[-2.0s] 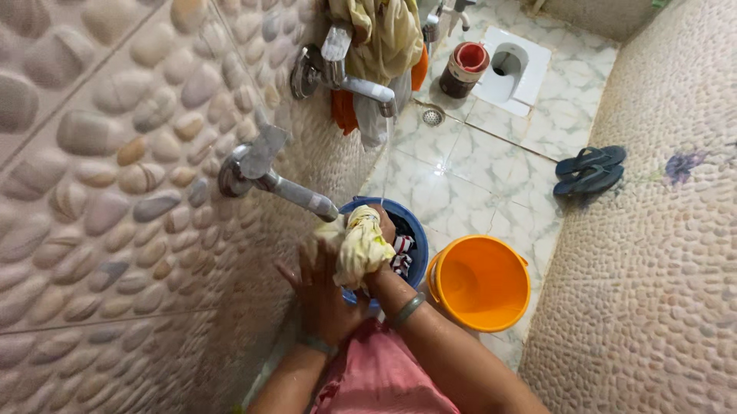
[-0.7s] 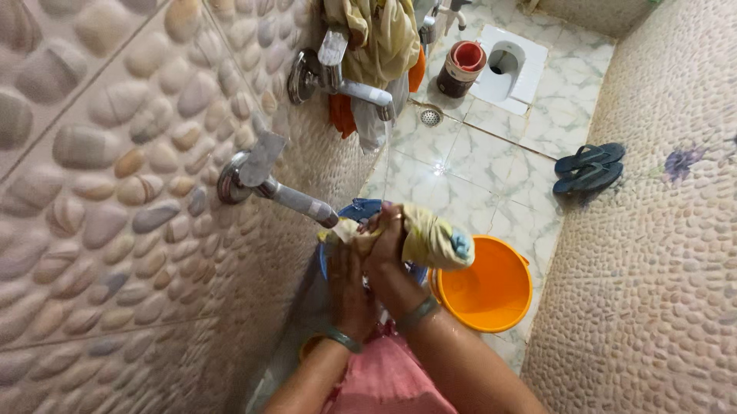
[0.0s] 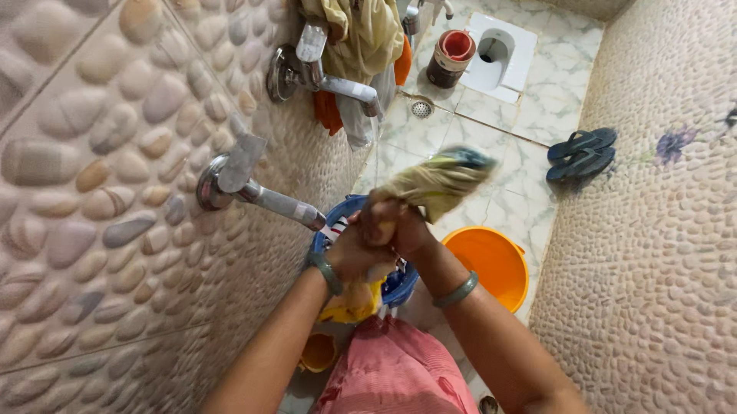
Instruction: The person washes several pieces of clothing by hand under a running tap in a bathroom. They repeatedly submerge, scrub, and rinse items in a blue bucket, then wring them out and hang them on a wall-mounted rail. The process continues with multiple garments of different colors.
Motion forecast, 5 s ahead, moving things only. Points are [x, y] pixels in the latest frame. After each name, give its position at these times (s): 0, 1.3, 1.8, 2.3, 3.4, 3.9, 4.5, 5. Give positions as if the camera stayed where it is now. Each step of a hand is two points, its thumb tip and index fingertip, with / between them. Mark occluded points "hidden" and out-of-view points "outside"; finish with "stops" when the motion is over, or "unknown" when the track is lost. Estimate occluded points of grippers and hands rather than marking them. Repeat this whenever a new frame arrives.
pale yellow garment with bright yellow patch: [417, 192] [410, 242] [432, 214] [416, 214] [434, 4] [370, 38] [302, 73] [302, 73]
left hand: [394, 252]/[389, 222] [357, 219]/[388, 220] [360, 227]/[373, 212] [370, 221]/[384, 227] [395, 208]/[367, 188] [390, 223]/[362, 209] [347, 221]/[345, 224] [356, 242]/[359, 245]
right hand: [392, 203]/[368, 214] [360, 237]/[369, 233] [375, 201]/[386, 206] [367, 240]/[367, 215] outside unknown

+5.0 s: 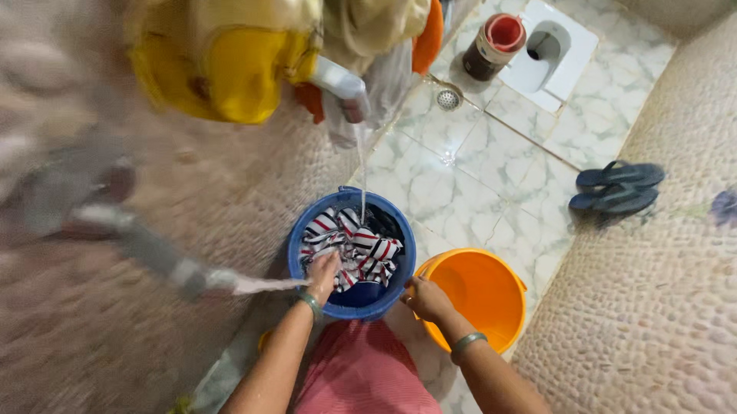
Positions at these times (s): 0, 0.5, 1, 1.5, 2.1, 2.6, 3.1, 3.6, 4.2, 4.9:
black garment: [383, 223] [386, 220] [386, 249] outside [331, 233] [301, 306] [265, 309] [292, 299] [294, 301] [312, 271]
left hand: [336, 252]/[341, 255] [350, 259]/[349, 258] [341, 254]/[346, 256] [332, 231]/[349, 234] [297, 264]/[288, 233] [300, 306]/[313, 270] [257, 322]/[254, 283] [279, 285]/[271, 263] [284, 280]/[278, 247] [347, 301]/[324, 223]
right hand: [403, 297]/[405, 285] [388, 238]/[388, 225] [366, 283]/[365, 265] [308, 326]/[329, 291] [367, 149]/[428, 120] [303, 315]/[305, 252] [277, 289]/[287, 250] [339, 279]/[345, 255] [336, 303]/[345, 262] [310, 279]/[299, 235]

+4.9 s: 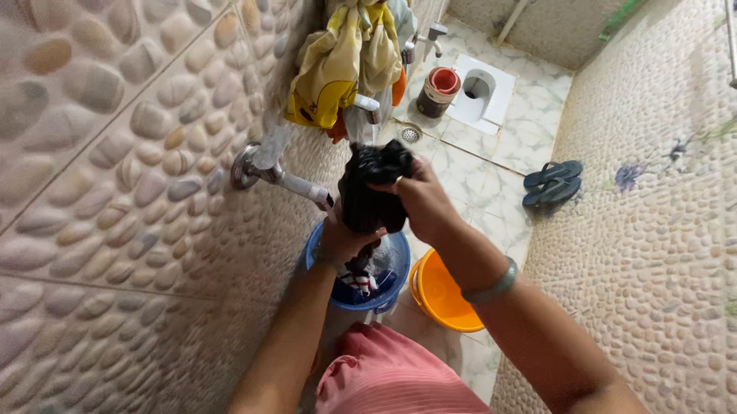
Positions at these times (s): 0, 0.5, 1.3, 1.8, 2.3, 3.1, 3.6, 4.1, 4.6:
black garment: [371, 195] [475, 163] [334, 243] [349, 275] [361, 228] [349, 251] [360, 270] [349, 251] [325, 252]
left hand: [382, 231]/[359, 190] [362, 240]/[355, 218] [337, 212]/[333, 205] [320, 227]/[343, 218] [323, 251]/[320, 248] [315, 246]/[317, 220] [329, 229]/[332, 221] [332, 252]/[338, 214] [345, 222]/[329, 214]
right hand: [377, 188]/[371, 167] [535, 143]/[540, 114] [321, 250]/[326, 220] [325, 259]/[318, 249] [325, 234]/[328, 219] [332, 236]/[335, 233] [327, 260]/[336, 239] [334, 258]/[343, 228] [324, 254]/[330, 206]

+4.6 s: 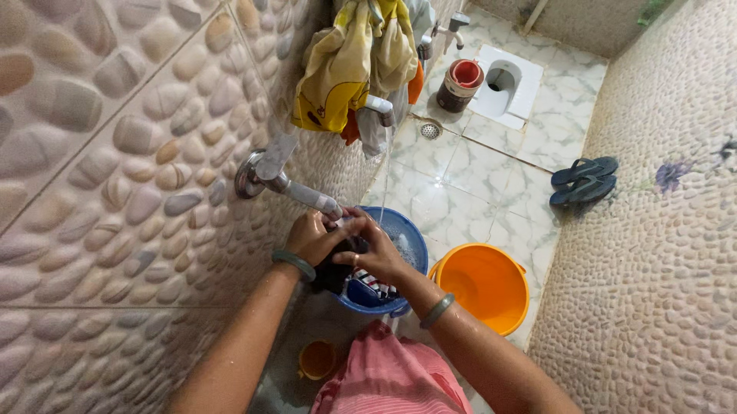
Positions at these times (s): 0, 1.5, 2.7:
black garment: [340, 260] [365, 248] [358, 229]
left hand: [360, 230]/[344, 220] [334, 214]/[340, 214] [342, 219]/[340, 203]
right hand: [338, 262]/[344, 212] [360, 226]/[363, 202] [362, 230]/[364, 177]

